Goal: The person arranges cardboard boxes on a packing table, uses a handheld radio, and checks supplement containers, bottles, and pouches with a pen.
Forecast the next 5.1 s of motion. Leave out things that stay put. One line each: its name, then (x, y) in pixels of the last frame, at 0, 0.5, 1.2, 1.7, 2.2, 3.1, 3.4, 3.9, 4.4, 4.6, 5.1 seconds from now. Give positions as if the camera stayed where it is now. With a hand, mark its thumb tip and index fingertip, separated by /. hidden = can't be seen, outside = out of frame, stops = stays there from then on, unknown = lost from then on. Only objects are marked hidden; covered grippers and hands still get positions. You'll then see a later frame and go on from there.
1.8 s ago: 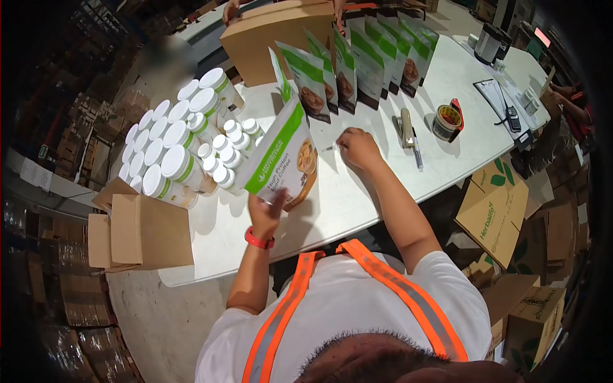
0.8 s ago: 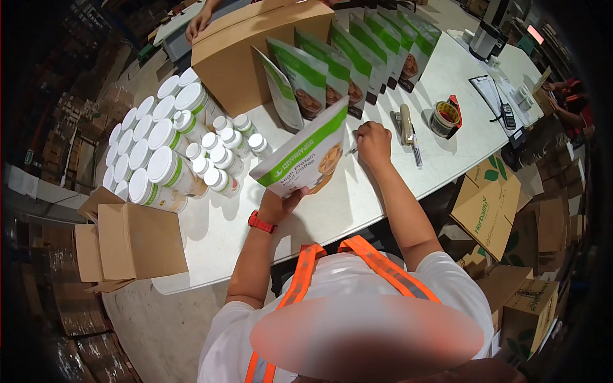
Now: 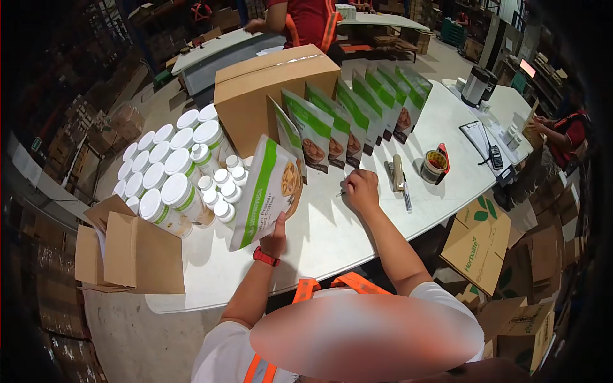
green and white iced coffee pouch with orange base: (268, 191) (299, 181) (291, 157) (269, 150) (258, 147) (258, 156) stops
left hand: (283, 215)/(276, 203) (306, 227)/(286, 195) (284, 205)/(273, 186) (271, 200)/(266, 187) (269, 201)/(264, 189) (274, 201)/(268, 187) (276, 202)/(269, 187) (252, 194)/(244, 180) (164, 161)/(146, 165) (162, 160)/(145, 165) (164, 156)/(148, 160)
right hand: (349, 184)/(349, 183) (298, 205)/(293, 185) (296, 204)/(296, 189) (275, 189)/(276, 167) (267, 182)/(267, 171) (275, 191)/(271, 174) (400, 121)/(404, 113) (333, 192)/(336, 176) (333, 196)/(337, 185) stops

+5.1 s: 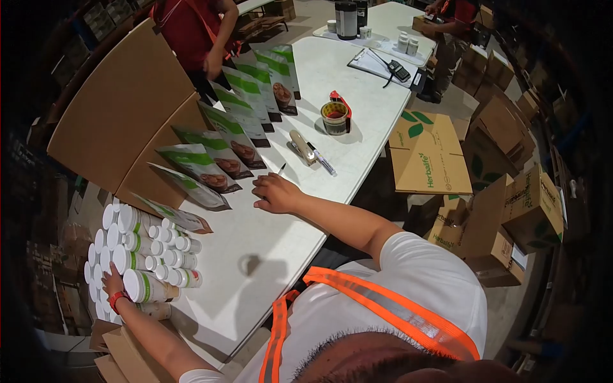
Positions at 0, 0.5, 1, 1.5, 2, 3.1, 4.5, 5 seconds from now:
clear ballpoint pen: (279, 172) (279, 172) (279, 172) (279, 172) (279, 172) (279, 172) (240, 219) (241, 221)
left hand: (111, 261)/(103, 271) (114, 257)/(101, 248) (257, 230)/(244, 214) (254, 229)/(244, 217) (252, 229)/(244, 216) (254, 230)/(244, 216) (229, 224)/(231, 225) (234, 226)/(234, 227)
right hand: (257, 206)/(257, 193) (257, 202)/(259, 195) (258, 191)/(260, 189) (235, 264)/(208, 244) (296, 328)/(228, 342) (235, 199)/(237, 196) (240, 222)/(240, 215) (242, 223)/(243, 215)

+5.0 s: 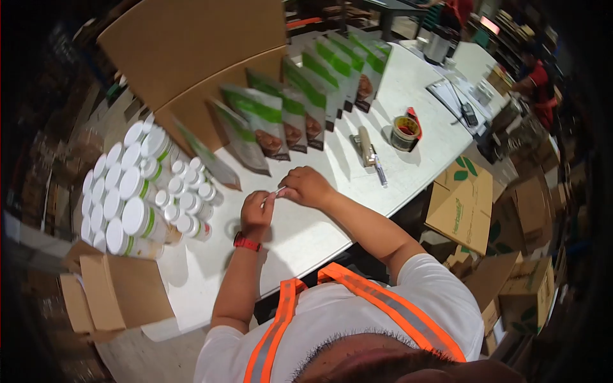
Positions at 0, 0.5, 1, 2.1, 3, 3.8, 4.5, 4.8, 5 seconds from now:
clear ballpoint pen: (278, 192) (276, 181) (286, 181) (285, 184) (279, 183) stops
left hand: (272, 195)/(270, 197) (260, 195)/(259, 195) (267, 198)/(264, 197) (274, 208)/(272, 199) (148, 184)/(134, 151) unknown
right hand: (281, 196)/(284, 188) (300, 162)/(296, 163) (303, 167)/(305, 170) (310, 180)/(304, 175) (510, 189)/(506, 160) unknown

